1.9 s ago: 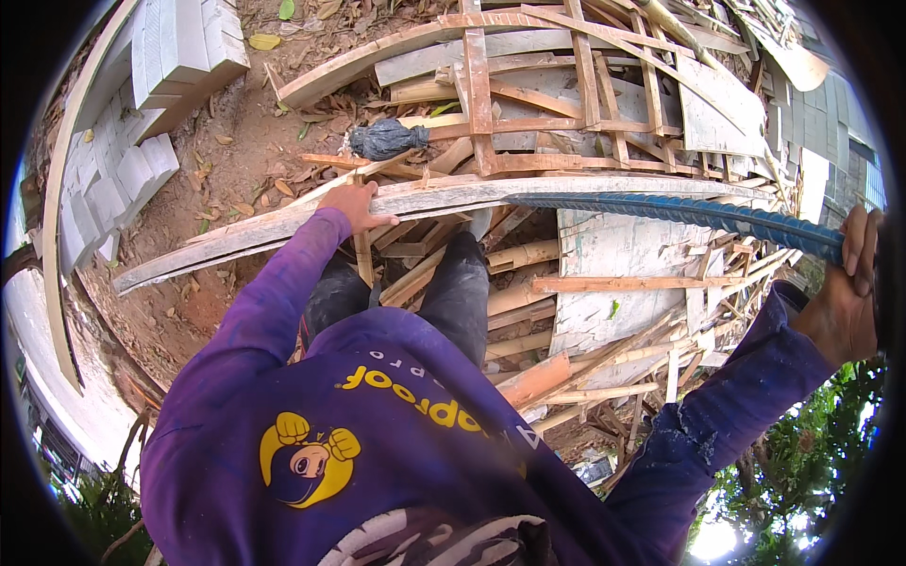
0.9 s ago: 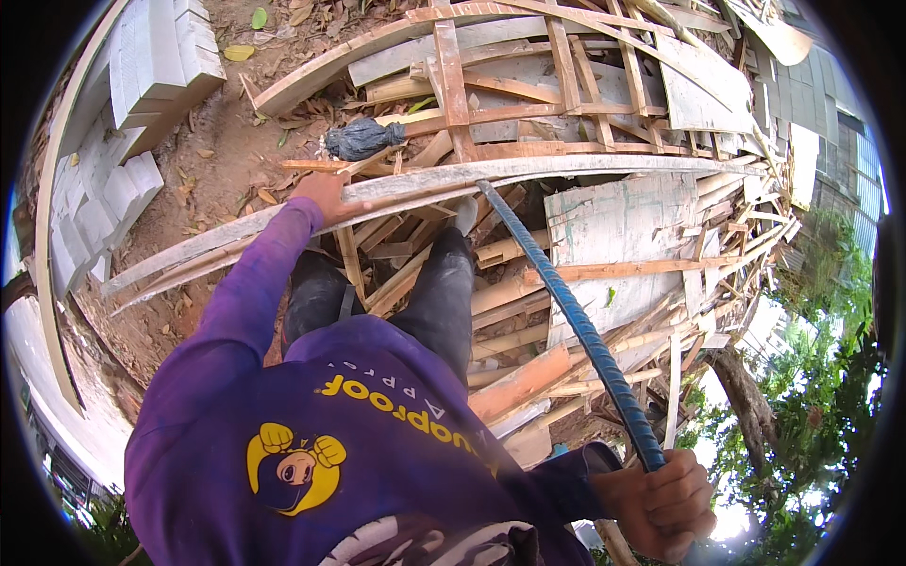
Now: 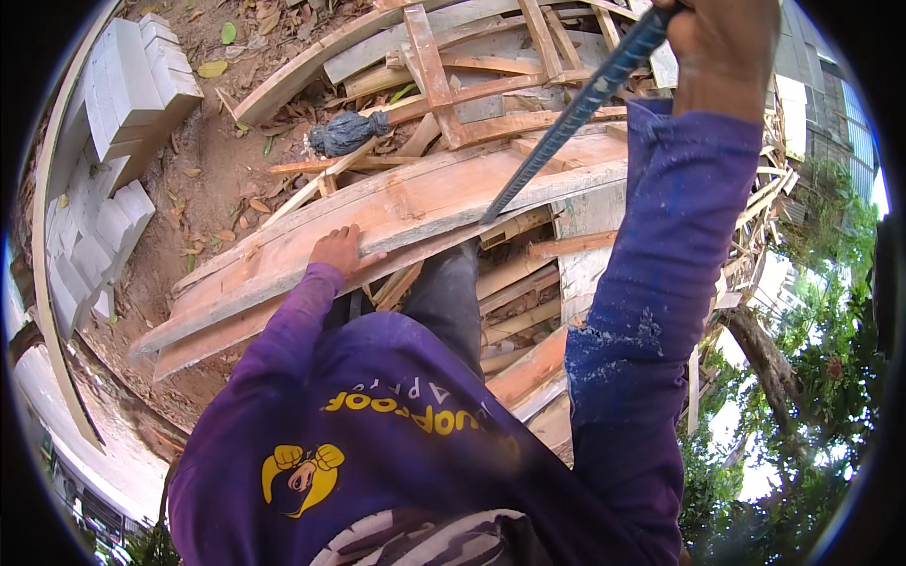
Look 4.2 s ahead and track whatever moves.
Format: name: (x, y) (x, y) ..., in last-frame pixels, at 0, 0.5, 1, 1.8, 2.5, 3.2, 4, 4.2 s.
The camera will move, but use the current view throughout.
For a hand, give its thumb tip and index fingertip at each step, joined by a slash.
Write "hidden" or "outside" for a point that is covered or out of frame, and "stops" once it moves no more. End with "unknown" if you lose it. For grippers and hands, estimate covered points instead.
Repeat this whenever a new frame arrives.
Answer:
blue rebar crowbar: (583, 108) (664, 344) (688, 323) (705, 253) (731, 208) (695, 221) (700, 93) (648, 70)
long wooden formwork panel: (432, 205) (423, 194) (433, 189) (425, 169) (431, 174) (433, 160) (445, 177) (450, 188)
left hand: (383, 254)/(351, 232) (376, 250)/(343, 221) (375, 245)/(342, 215) (356, 212)/(327, 191) (358, 226)/(327, 199) (350, 206)/(322, 187) (365, 239)/(333, 218) (371, 250)/(342, 227)

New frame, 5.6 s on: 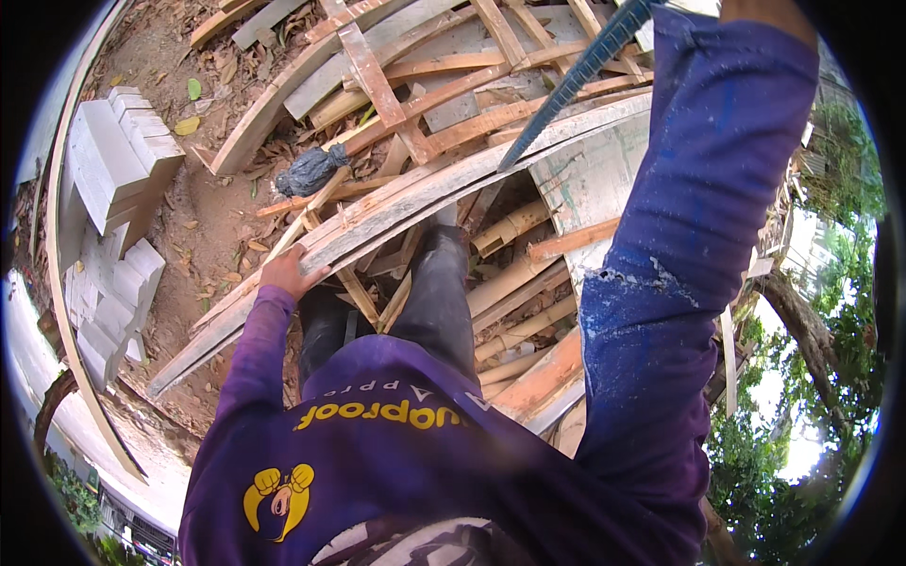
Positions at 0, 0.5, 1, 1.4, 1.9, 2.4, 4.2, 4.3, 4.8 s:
blue rebar crowbar: hidden (631, 250) (652, 203) (652, 281) (749, 225) (721, 134) hidden (678, 189) (678, 129)
long wooden formwork panel: (411, 201) (379, 182) (381, 181) (398, 191) (418, 191) (413, 195) (431, 159) (423, 153) (433, 179)
left hand: (328, 269)/(302, 251) (298, 230)/(280, 213) (302, 235)/(283, 220) (312, 248)/(290, 230) (319, 254)/(296, 236) (310, 261)/(290, 243) (380, 187)/(355, 171) (379, 183)/(354, 166) (394, 204)/(366, 185)

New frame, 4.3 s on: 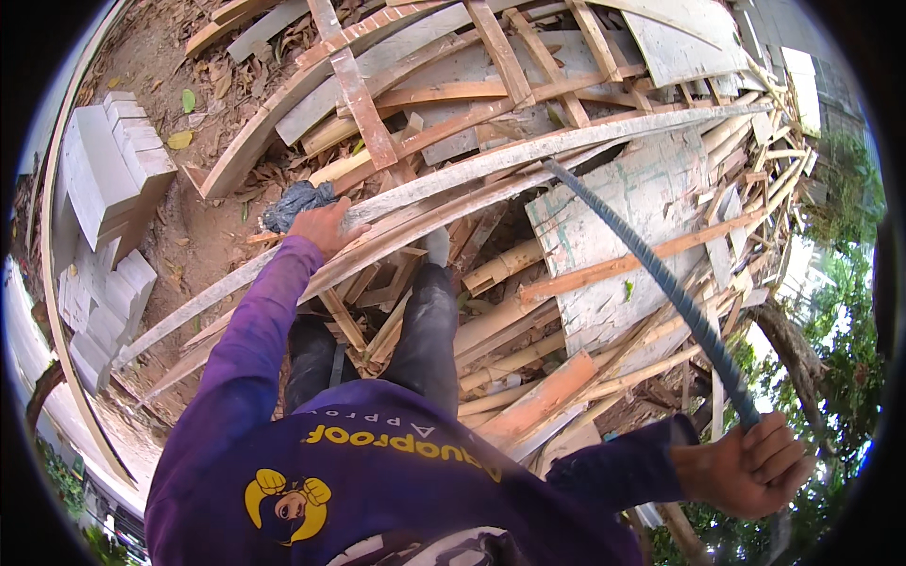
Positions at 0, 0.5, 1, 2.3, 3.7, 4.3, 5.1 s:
blue rebar crowbar: (682, 301) (698, 246) (649, 314) (797, 265) (723, 135) (740, 289) (801, 245)
long wooden formwork panel: (418, 202) (426, 231) (417, 229) (463, 210) (474, 238) (481, 190) (509, 186)
left hand: (370, 234)/(346, 211) (384, 259)/(357, 233) (372, 244)/(352, 213) (379, 257)/(354, 225) (446, 286)/(430, 258) (408, 226)/(388, 197) (419, 238)/(392, 210)
right hand: (815, 463)/(781, 485) (860, 299)/(839, 342) (761, 414)/(735, 436) unknown

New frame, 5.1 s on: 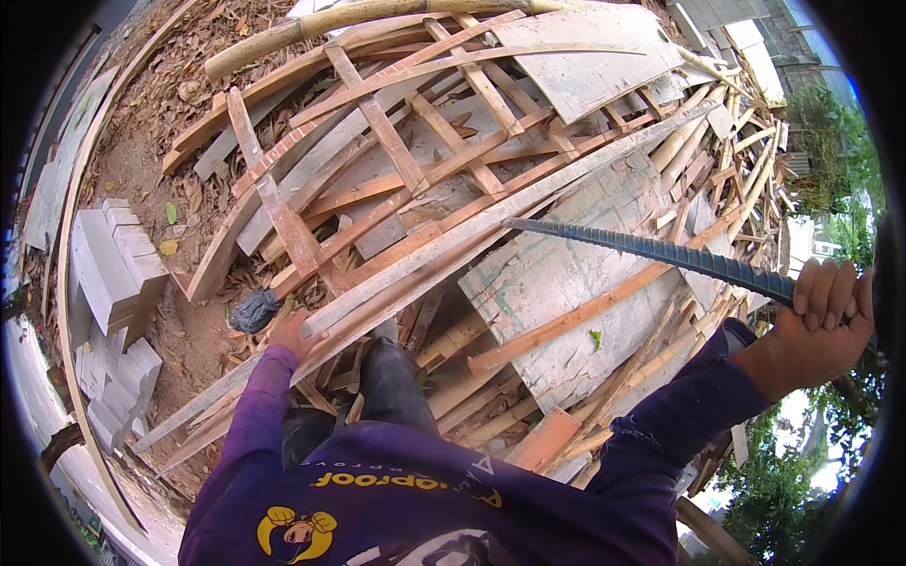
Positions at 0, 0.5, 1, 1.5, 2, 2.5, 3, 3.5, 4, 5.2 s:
blue rebar crowbar: (679, 256) (643, 324) (598, 390) outside (523, 560) (462, 504) (487, 503) (501, 466) (501, 439) (477, 441)
long wooden formwork panel: (403, 276) (314, 340) (315, 358) (346, 326) (340, 344) (345, 342) (352, 337) (349, 330) (339, 332) (338, 299)
left hand: (326, 336)/(307, 314) (348, 329)/(332, 299) (339, 347)/(331, 332) (251, 406)/(245, 380) (259, 414)/(249, 389) (260, 415)/(252, 386) (315, 386)/(296, 356) (305, 372)/(287, 351) (303, 369)/(286, 351) (285, 343)/(275, 331)

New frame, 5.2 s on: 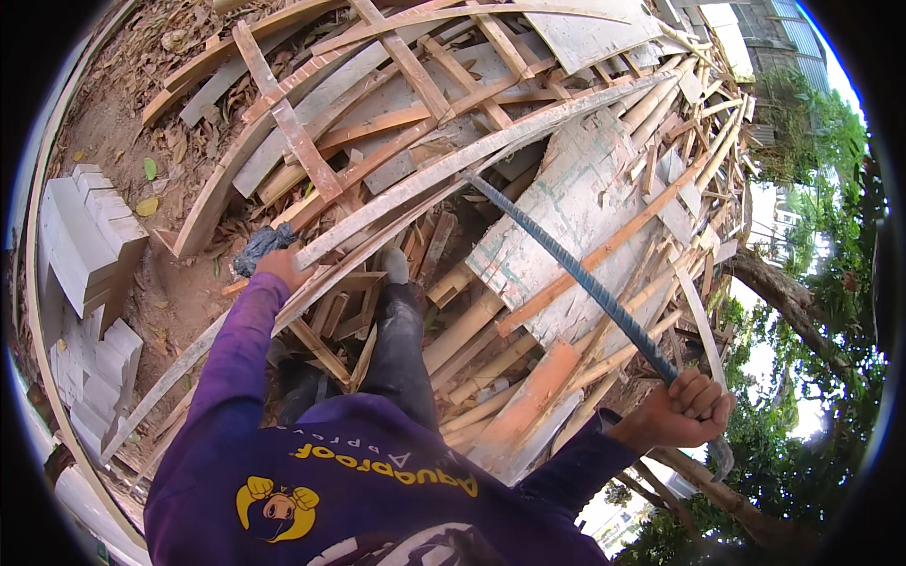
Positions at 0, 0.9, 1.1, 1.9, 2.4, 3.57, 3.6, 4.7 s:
blue rebar crowbar: (602, 299) (661, 210) (683, 169) (695, 238) (670, 267) (609, 120) (609, 115) (569, 122)
long wooden formwork panel: (375, 219) (376, 258) (388, 230) (392, 242) (388, 232) (400, 252) (401, 252) (401, 271)
left hand: (316, 272)/(300, 263) (334, 293)/(311, 282) (330, 286)/(308, 278) (337, 299)/(317, 286) (331, 287)/(309, 279) (342, 293)/(320, 287) (342, 294)/(321, 288) (362, 323)/(338, 314)

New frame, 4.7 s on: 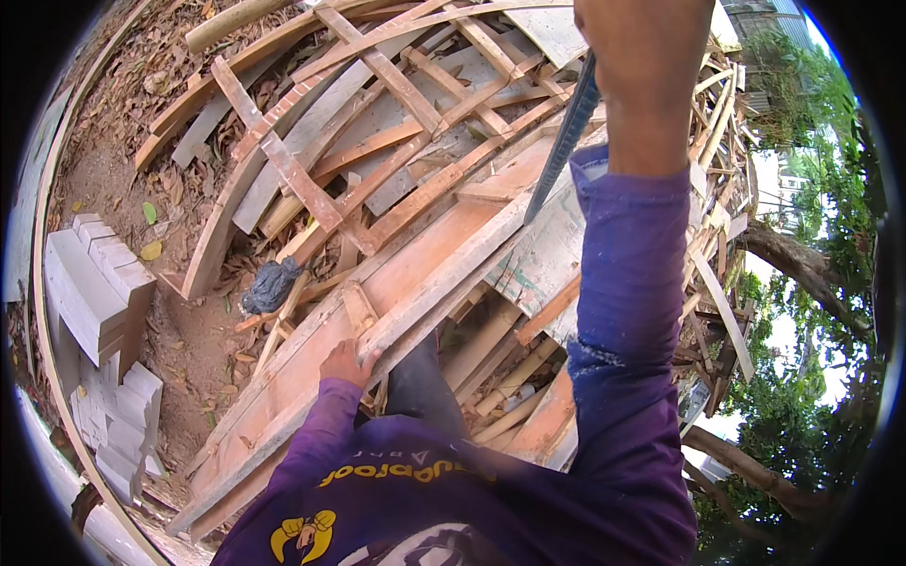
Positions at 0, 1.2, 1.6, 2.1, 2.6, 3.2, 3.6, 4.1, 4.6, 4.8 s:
blue rebar crowbar: (571, 130) (650, 315) (640, 288) (685, 163) (327, 104) (746, 186) (737, 222) (726, 223) (714, 130) (709, 109)
long wooden formwork panel: (413, 294) (416, 255) (392, 240) (410, 263) (435, 231) (421, 253) (420, 243) (413, 235) (408, 240) (403, 227)
left hand: (379, 352)/(354, 345) (342, 317)/(324, 315) (319, 295)/(305, 299) (343, 323)/(324, 321) (338, 306)/(318, 310) (347, 315)/(328, 316) (337, 307)/(320, 310) (332, 299)/(314, 304) stops
right hand: outside (753, 396)/(738, 410) (752, 373)/(735, 391) (792, 100)/(775, 129) (187, 77)/(207, 76) (847, 171)/(841, 215) (834, 243)/(821, 275) (831, 257)/(816, 284) (790, 89)/(790, 118) (776, 60)/(781, 96)

